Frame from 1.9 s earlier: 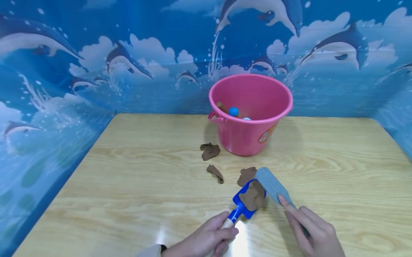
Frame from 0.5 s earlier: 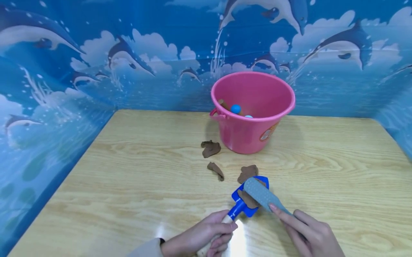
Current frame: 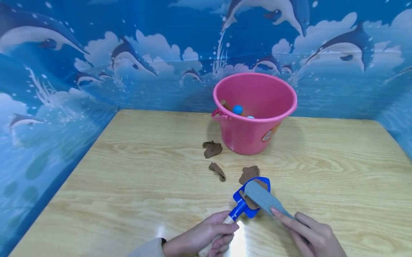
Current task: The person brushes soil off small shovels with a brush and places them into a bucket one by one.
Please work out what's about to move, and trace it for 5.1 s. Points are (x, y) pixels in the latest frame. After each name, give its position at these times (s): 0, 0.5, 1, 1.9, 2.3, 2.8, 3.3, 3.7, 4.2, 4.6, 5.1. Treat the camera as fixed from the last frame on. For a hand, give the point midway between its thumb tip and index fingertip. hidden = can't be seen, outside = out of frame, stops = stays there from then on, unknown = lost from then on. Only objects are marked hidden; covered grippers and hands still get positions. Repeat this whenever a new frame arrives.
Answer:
gray-blue brush: (272, 203) (269, 207) (269, 207) (276, 202) (267, 212) (267, 213) (271, 209) (285, 195) (275, 201) (269, 209) (293, 193)
flat brown piece of soil: (252, 197) (257, 190) (258, 189) (252, 198) (258, 190) (258, 190) (259, 188) (261, 198) (254, 196) (257, 186) (264, 183)
right hand: (280, 220) (281, 221) (281, 220) (283, 219) (281, 224) (280, 225) (282, 222) (287, 214) (284, 218) (280, 225) (295, 212)

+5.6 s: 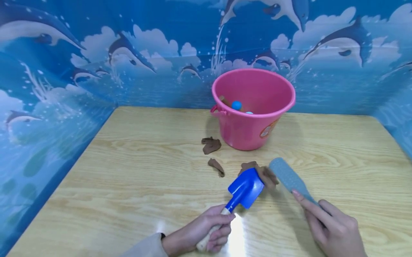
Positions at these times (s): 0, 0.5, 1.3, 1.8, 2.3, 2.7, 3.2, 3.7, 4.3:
small blue shovel with wooden handle: (235, 200) (236, 202) (237, 202) (240, 206) (238, 207) (240, 208) (240, 206) (237, 203) (241, 207)
gray-blue brush: (295, 185) (288, 190) (296, 184) (279, 192) (260, 209) (288, 186) (267, 200) (289, 189) (281, 193)
flat brown piece of soil: (268, 176) (267, 170) (265, 161) stops
left hand: (235, 219) (233, 221) (233, 222) (234, 225) (235, 224) (234, 226) (234, 226) (233, 216) (239, 227)
right hand: (297, 205) (294, 208) (295, 204) (284, 209) (269, 222) (290, 202) (276, 215) (293, 203) (286, 210)

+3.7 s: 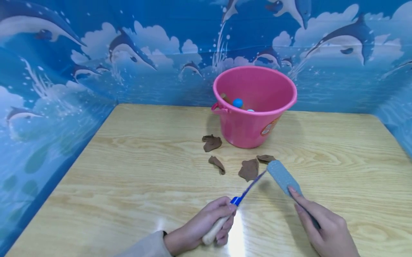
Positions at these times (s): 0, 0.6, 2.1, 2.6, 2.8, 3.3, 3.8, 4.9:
small blue shovel with wooden handle: (238, 201) (242, 204) (246, 209) (247, 205) (247, 210) stops
gray-blue brush: (290, 186) (282, 191) (271, 203) (256, 218) (270, 201) (263, 212) (280, 195) (286, 194)
left hand: (234, 213) (240, 224) (243, 231) stops
right hand: (294, 201) (287, 208) (281, 213) (270, 225) (279, 214) (276, 220) (287, 211) (290, 213)

